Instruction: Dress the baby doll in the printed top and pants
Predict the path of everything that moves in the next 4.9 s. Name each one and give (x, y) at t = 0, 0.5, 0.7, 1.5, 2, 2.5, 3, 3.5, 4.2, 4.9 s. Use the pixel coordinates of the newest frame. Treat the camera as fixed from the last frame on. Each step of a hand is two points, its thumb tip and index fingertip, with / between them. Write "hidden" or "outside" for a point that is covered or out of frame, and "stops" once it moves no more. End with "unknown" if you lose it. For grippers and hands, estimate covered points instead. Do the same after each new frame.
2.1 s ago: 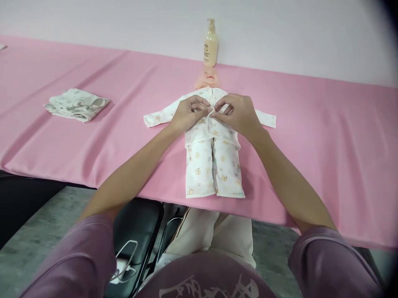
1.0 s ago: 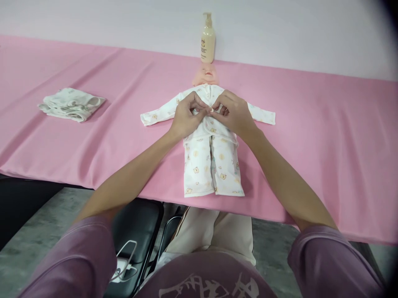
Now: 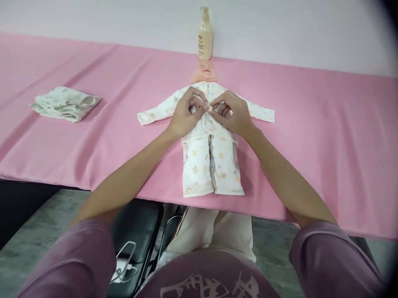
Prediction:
left hand: (221, 108)/(207, 101) (217, 109)/(207, 101) (215, 107)/(205, 101) (207, 94)/(205, 88) (212, 95)/(207, 91) (218, 92)/(207, 89) (212, 98)/(206, 92) (212, 94)/(205, 90) unknown
right hand: (207, 113)/(211, 109) (206, 112)/(214, 111) (207, 111)/(215, 111) (203, 90)/(218, 94) (209, 92)/(219, 95) (207, 97)/(217, 93) (208, 98)/(217, 91) (206, 99)/(215, 89) (205, 100)/(215, 87) (206, 98)/(212, 93)

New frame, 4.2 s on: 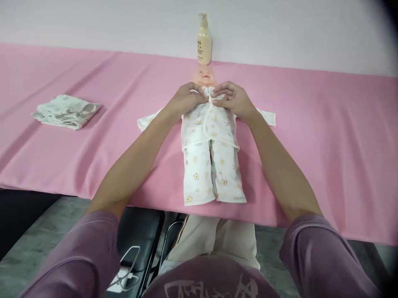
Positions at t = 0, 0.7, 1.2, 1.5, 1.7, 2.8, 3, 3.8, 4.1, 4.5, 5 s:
right hand: (205, 105)/(215, 92) (206, 103)/(212, 98) (205, 101)/(211, 98) (204, 103)/(210, 99) (203, 103)/(209, 98) (204, 102)/(209, 101) (204, 103)/(208, 98) (201, 104)/(207, 95) (202, 100)/(212, 98) (214, 91)/(214, 84) (204, 89)/(214, 86)

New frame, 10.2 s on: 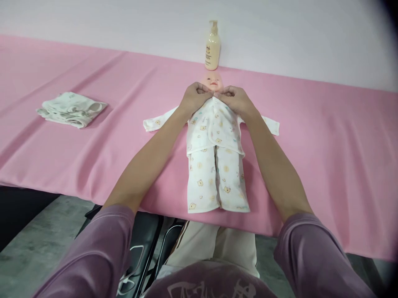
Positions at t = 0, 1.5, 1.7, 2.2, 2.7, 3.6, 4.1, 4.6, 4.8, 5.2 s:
left hand: (214, 95)/(206, 92) (210, 143)/(200, 140) (206, 152)/(193, 139) (191, 153)/(180, 155) (190, 157)/(179, 160) (192, 159)/(185, 159) (190, 158)/(180, 161) (195, 194)/(182, 183) (200, 211)/(187, 194) (199, 207)/(190, 204)
right hand: (212, 96)/(218, 96) (240, 139)/(233, 138) (239, 146)/(234, 142) (243, 150)/(250, 155) (245, 150)/(260, 156) (240, 160)/(246, 157) (244, 160)/(255, 164) (225, 195)/(227, 189) (209, 204)/(218, 197) (221, 200)/(223, 207)

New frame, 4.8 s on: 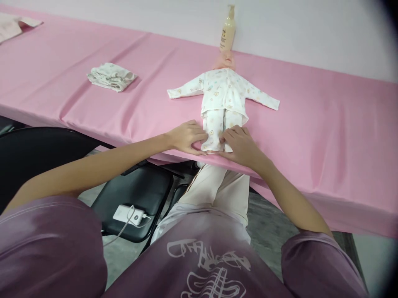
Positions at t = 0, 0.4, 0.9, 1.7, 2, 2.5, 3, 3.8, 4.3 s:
left hand: (207, 155)/(198, 145) (207, 152)/(199, 151) (208, 156)/(202, 152) (224, 148)/(226, 146) (221, 155)/(221, 153) (222, 105)/(218, 102) (223, 99)/(216, 96) (211, 118)/(205, 110) (213, 119)/(202, 110)
right hand: (214, 151)/(221, 147) (223, 149)/(225, 152) (231, 152)/(234, 148) (246, 158)/(249, 153) (244, 159)/(245, 156) (236, 117)/(246, 121) (218, 101)/(224, 99) (216, 108)/(217, 111) (225, 111)/(228, 108)

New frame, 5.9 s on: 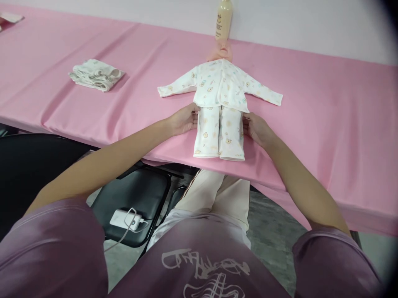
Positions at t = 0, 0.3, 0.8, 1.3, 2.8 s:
left hand: (204, 111)/(205, 112) (202, 116)/(197, 120) (210, 112)/(202, 103) (204, 109)/(198, 108) unknown
right hand: (238, 114)/(239, 120) (243, 119)/(253, 123) (234, 111)/(234, 110) (239, 111)/(240, 114) (272, 99)/(273, 90)

